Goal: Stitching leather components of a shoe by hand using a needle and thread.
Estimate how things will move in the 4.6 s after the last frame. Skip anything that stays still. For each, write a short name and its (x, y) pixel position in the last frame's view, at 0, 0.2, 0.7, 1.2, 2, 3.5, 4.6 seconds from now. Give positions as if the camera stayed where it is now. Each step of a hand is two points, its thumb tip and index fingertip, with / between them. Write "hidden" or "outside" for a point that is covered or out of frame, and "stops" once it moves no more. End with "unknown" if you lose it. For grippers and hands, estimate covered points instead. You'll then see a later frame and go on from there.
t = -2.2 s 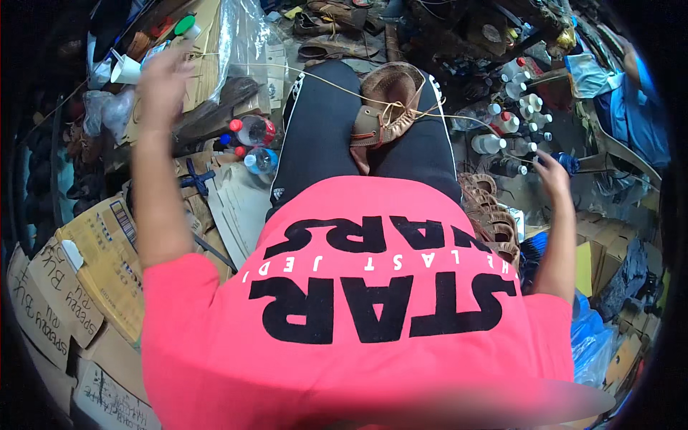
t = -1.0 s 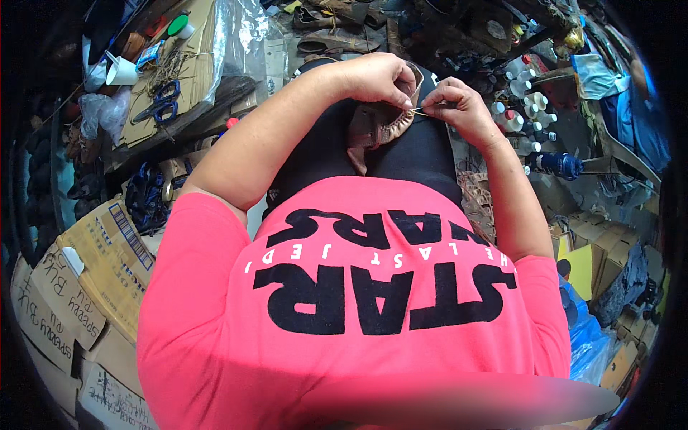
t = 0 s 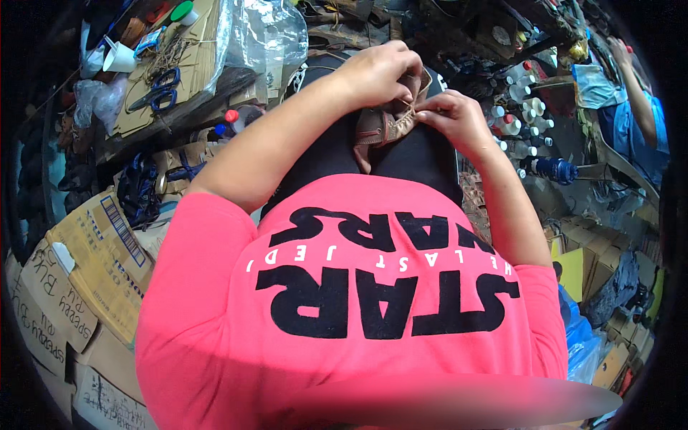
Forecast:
tan stitching thread: (412, 106) (398, 105) (404, 100) (409, 102) (433, 121) (429, 102) (421, 103)
metal sewing needle: (414, 109) hidden hidden hidden (439, 109) (428, 113) (419, 107)
left hand: (405, 90)/(416, 69) (360, 106)/(363, 86) (321, 14)/(317, 43) (363, 44)/(359, 31) (426, 104)/(423, 91) (414, 103)/(430, 97) (388, 98)/(400, 93)
right hand: (425, 114)/(420, 106) (433, 127)/(432, 116) (494, 89)/(490, 110) (494, 123)/(494, 110) (457, 127)/(457, 128) (435, 121)/(430, 111) (443, 128)/(427, 109)

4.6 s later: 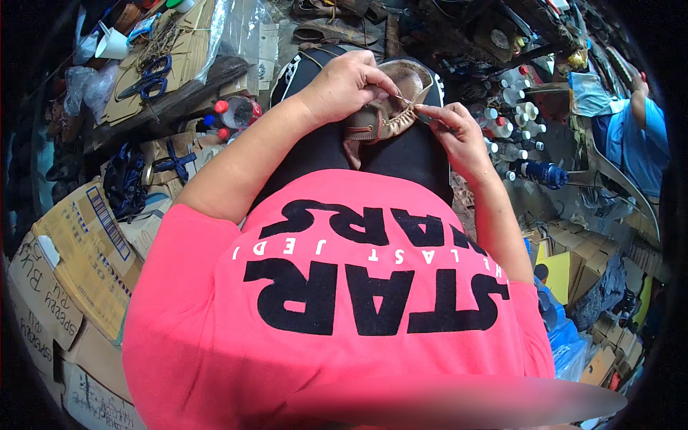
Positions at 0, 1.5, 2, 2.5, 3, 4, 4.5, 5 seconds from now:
tan stitching thread: (415, 101) (416, 102) (426, 117) (421, 96) (413, 102) (405, 107) (408, 107) (417, 110)
metal sewing needle: (413, 105) (413, 108) hidden hidden hidden hidden (446, 111) (419, 110)
left hand: (382, 95)/(395, 90) (402, 108)/(402, 101) (397, 100)/(397, 94) (398, 105)/(396, 100) (391, 47)/(388, 55) (337, 108)/(341, 96) (382, 89)/(400, 62) (414, 108)/(410, 99)
right hand: (436, 128)/(421, 108) (415, 113)/(418, 111) (452, 132)/(452, 132) (428, 115)/(429, 112) (476, 79)/(465, 78) (429, 134)/(433, 129) (456, 122)/(450, 108) (426, 116)/(425, 108)

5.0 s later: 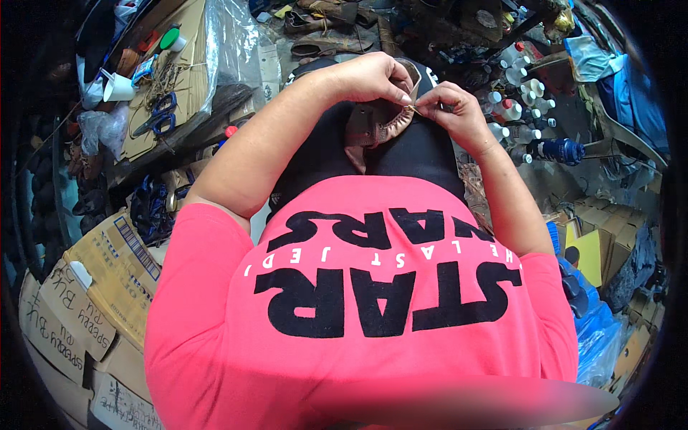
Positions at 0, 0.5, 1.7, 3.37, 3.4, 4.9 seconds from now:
tan stitching thread: (413, 106) (410, 104) (393, 93) (355, 102) (358, 104) (412, 97)
left hand: (408, 106)/(404, 97) (398, 108)/(408, 104) (321, 25)/(334, 39) (312, 76)/(308, 61) (348, 80)/(347, 61) (399, 99)/(410, 92)
right hand: (423, 111)/(420, 103) (432, 114)/(418, 107) (452, 110)/(449, 110) (403, 88)/(411, 75) (404, 88)/(412, 74) (435, 114)/(420, 104)

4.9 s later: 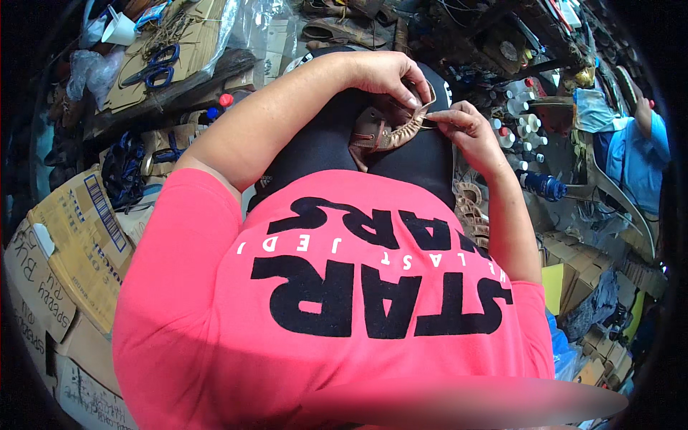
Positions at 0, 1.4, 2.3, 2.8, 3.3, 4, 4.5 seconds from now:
brown leather shoe upper: (391, 125) (391, 119) (393, 120) (394, 124) (398, 123) (392, 124) (394, 140)
tan stitching thread: (426, 107) (413, 114) (413, 113) (416, 114) (428, 122) (417, 112) (339, 66)
left hand: (414, 107)/(425, 102) (384, 107)/(395, 104) (388, 116)/(399, 104) (396, 109)/(390, 99) (399, 109)/(399, 104) (392, 110)/(392, 106) (446, 116)/(444, 126)
right hand: (443, 129)/(431, 116) (446, 125)/(424, 114) (431, 130)/(424, 112) (427, 117)/(430, 114) (446, 155)/(449, 148) (436, 121)/(434, 119) (471, 68)/(451, 69)

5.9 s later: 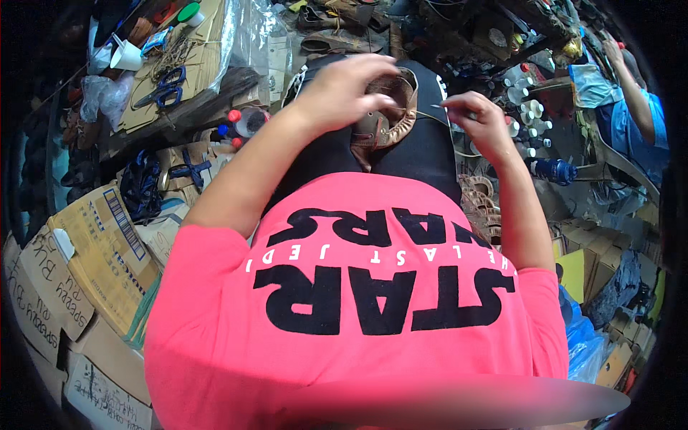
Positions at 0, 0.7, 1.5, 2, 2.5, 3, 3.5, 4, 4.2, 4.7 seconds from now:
brown leather shoe upper: (387, 116) (388, 120) (383, 122) (389, 112) (389, 112) (396, 104) (398, 108) (396, 124) stops
tan stitching thread: (424, 115) (417, 108) (409, 111) (387, 107) (394, 104) (389, 99) (389, 99) (329, 74) (426, 122) (414, 116)
metal sewing needle: (439, 106) (416, 112) (411, 111) hidden hidden hidden hidden (424, 114) (448, 113) (424, 124)
left hand: (387, 100)/(395, 69) (407, 110)/(411, 106) (401, 111)/(416, 109) (332, 107)/(327, 99) (302, 37)/(293, 64) (388, 155)/(390, 127) (378, 143)/(384, 124) (423, 107)/(420, 91) (419, 102)/(413, 89) (404, 109)/(419, 106)
right hand: (451, 116)/(445, 104) (428, 119)/(423, 110) (434, 116)/(421, 114) (427, 130)/(434, 122) (495, 100)/(490, 125) (438, 99)/(431, 65) (415, 97)/(428, 96) (426, 127)/(432, 127) (458, 131)/(468, 141) (442, 127)/(433, 117)

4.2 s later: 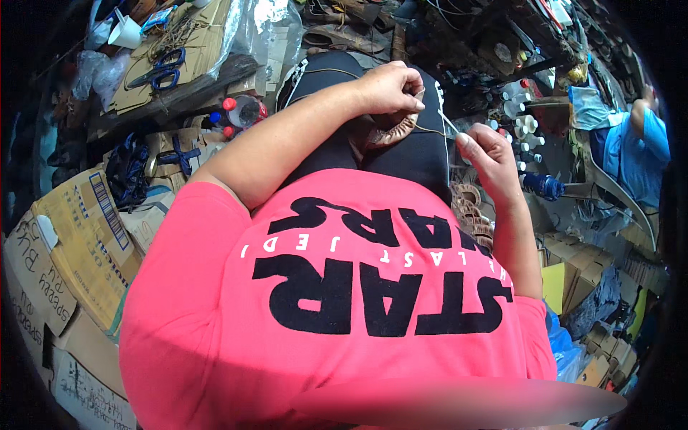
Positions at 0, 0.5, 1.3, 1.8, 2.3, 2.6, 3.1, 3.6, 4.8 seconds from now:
tan stitching thread: (428, 130) (415, 122) (416, 112) (405, 112) (400, 107) (409, 115) (411, 117) (412, 117) (420, 120)
metal sewing needle: (448, 123) (422, 131) (419, 119) (415, 118) (412, 117) (416, 118) (415, 119) (417, 118) hidden
left hand: (419, 108)/(414, 94) (404, 114)/(418, 112) (411, 114)/(421, 110) (393, 82)/(412, 78) (378, 112)/(386, 106) (384, 107)/(396, 104) (390, 111)/(402, 109) (397, 117)/(401, 110) (399, 114)/(397, 109)
right hand: (457, 141)/(465, 152) (440, 135)/(432, 124) (430, 129)/(423, 118) (425, 130)/(423, 120) (429, 143)/(419, 127) (441, 132)/(423, 118) (437, 129)/(420, 116) (421, 123)/(418, 114) (429, 123)/(430, 120)

